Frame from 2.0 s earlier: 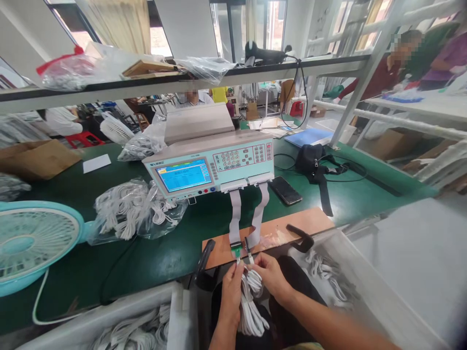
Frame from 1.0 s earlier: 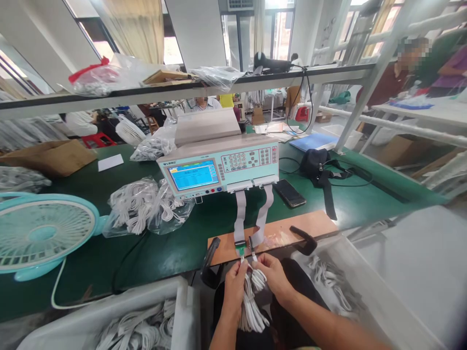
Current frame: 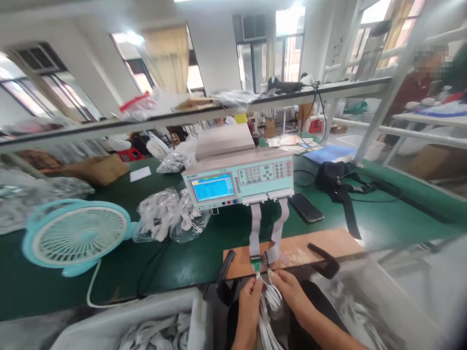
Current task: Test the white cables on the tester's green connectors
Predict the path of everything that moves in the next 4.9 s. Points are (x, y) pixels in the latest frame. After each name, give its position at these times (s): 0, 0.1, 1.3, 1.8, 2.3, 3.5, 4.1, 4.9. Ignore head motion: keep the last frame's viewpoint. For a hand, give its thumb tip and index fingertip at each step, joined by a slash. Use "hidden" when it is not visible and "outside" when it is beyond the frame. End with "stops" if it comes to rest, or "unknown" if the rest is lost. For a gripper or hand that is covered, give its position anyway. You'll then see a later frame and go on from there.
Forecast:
coiled white cable: (272, 297) (272, 297) (342, 321) hidden hidden hidden hidden hidden
coiled white cable: (269, 335) (263, 320) outside outside outside outside (274, 295) (273, 295)
coiled white cable: (261, 336) (258, 322) outside outside hidden outside (263, 335) (256, 323)
left hand: (263, 276)/(266, 286) (259, 276)/(264, 287) (267, 287)/(276, 303) (281, 289)/(286, 307) unknown
right hand: (269, 272)/(274, 284) (269, 271)/(274, 285) (315, 294)/(323, 302) outside outside (288, 342)/(289, 349) (270, 272)/(273, 284) (268, 269)/(269, 278)

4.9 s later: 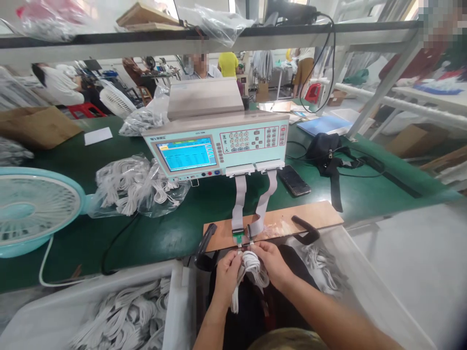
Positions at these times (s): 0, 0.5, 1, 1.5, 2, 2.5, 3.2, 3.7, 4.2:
coiled white cable: (255, 268) (255, 269) (254, 266) (254, 267) (252, 264) (306, 285) hidden hidden hidden
coiled white cable: (236, 295) (239, 295) (244, 291) (242, 293) (242, 278) (259, 312) (262, 278) (254, 269) (255, 270)
left hand: (243, 253)/(245, 261) (244, 252)/(246, 260) (243, 251)/(245, 260) (243, 248)/(245, 257) (244, 245)/(243, 257) (250, 263)/(260, 272) (261, 269)/(257, 269) (248, 256)/(246, 257) (244, 254)/(248, 257)
right hand: (251, 245)/(252, 252) (251, 246)/(251, 253) (252, 246)/(248, 252) (251, 246)/(247, 252) (252, 247)/(250, 255) (290, 263)/(297, 271) (267, 265)/(268, 269) (255, 254)/(259, 257) (252, 251)/(257, 257)

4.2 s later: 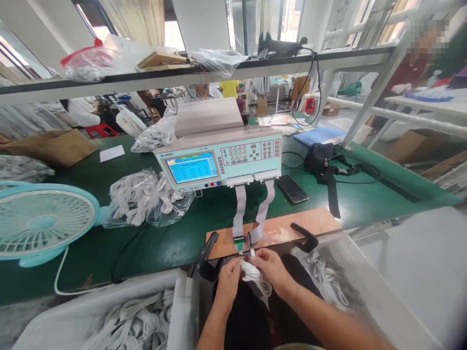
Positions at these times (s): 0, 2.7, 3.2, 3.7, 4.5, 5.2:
coiled white cable: (255, 276) (248, 270) (254, 264) (272, 293) hidden hidden
coiled white cable: hidden hidden hidden (259, 272) (269, 304) (256, 276)
coiled white cable: hidden hidden hidden (245, 319) outside (245, 318)
right hand: (251, 257)/(257, 262) (251, 254)/(254, 261) (250, 254)/(255, 260) (271, 269)/(276, 278) (272, 300)/(270, 298) (252, 259)/(255, 267)

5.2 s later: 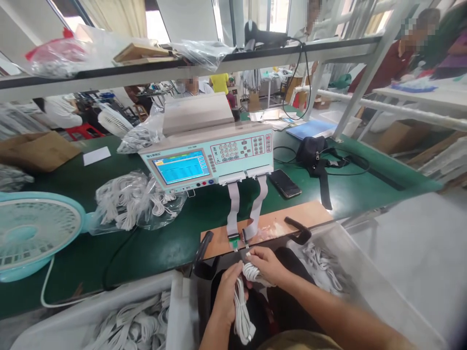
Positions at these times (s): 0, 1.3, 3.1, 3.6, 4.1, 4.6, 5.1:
coiled white cable: (242, 313) (240, 297) (254, 305) (260, 322) (268, 339) outside outside
right hand: (247, 256)/(250, 263) (246, 249)/(246, 256) (276, 297)/(269, 294) unknown

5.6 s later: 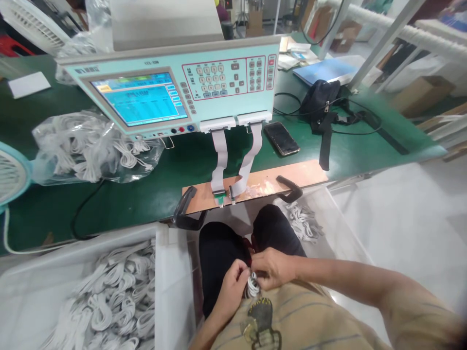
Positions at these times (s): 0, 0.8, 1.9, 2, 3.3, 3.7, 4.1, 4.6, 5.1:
coiled white cable: (252, 285) (241, 226) (240, 222) (239, 223) (231, 226) (234, 224) (238, 225) (240, 230) hidden
coiled white cable: hidden hidden hidden hidden hidden hidden hidden (240, 243) (250, 251)
coiled white cable: hidden hidden hidden hidden hidden hidden hidden (231, 268) (237, 284)
left hand: (249, 268)/(247, 276) (229, 231)/(229, 220) (222, 211)/(228, 217) (223, 210)/(229, 215) unknown
right hand: (261, 279)/(258, 279) (234, 209)/(236, 217) (230, 206)/(227, 210) (230, 206)/(227, 210) (227, 207)/(227, 211) (230, 206)/(229, 211) (232, 204)/(229, 211) (231, 210)/(233, 218) (277, 228)/(275, 229)

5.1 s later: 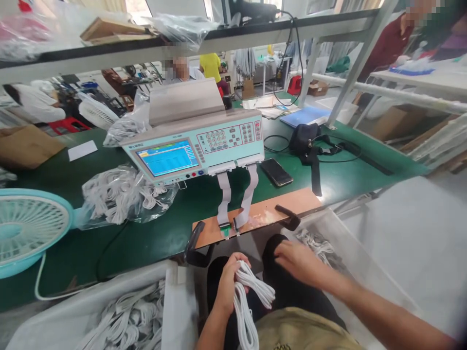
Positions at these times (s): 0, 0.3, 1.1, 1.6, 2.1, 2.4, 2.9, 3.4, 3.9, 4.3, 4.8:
coiled white cable: (256, 284) (244, 272) (244, 259) (241, 253) (237, 252) (236, 253) (236, 254) (236, 253) (242, 259) hidden hidden
coiled white cable: (245, 323) (253, 321) (229, 310) (234, 302) (244, 287) (246, 281) (246, 286) (234, 276) (251, 293) (254, 303) (252, 289)
left hand: (242, 262)/(247, 263) (248, 262)/(248, 262) (237, 253)/(240, 254) (233, 248)/(236, 254) (229, 243)/(233, 249) (228, 243)/(233, 245) (229, 241)/(234, 248) (228, 239)/(230, 249) (234, 245)/(240, 250) (228, 260)/(235, 269) (247, 281)/(247, 275)
right hand: (280, 257)/(279, 258) (252, 264)/(251, 267) (240, 242)/(241, 247) (236, 239)/(240, 245) (236, 239)/(241, 246) (235, 239)/(239, 246) (235, 240)/(236, 247) (234, 240)/(235, 247) (243, 244)/(250, 250) (273, 283)/(268, 280) (259, 292)/(258, 280)

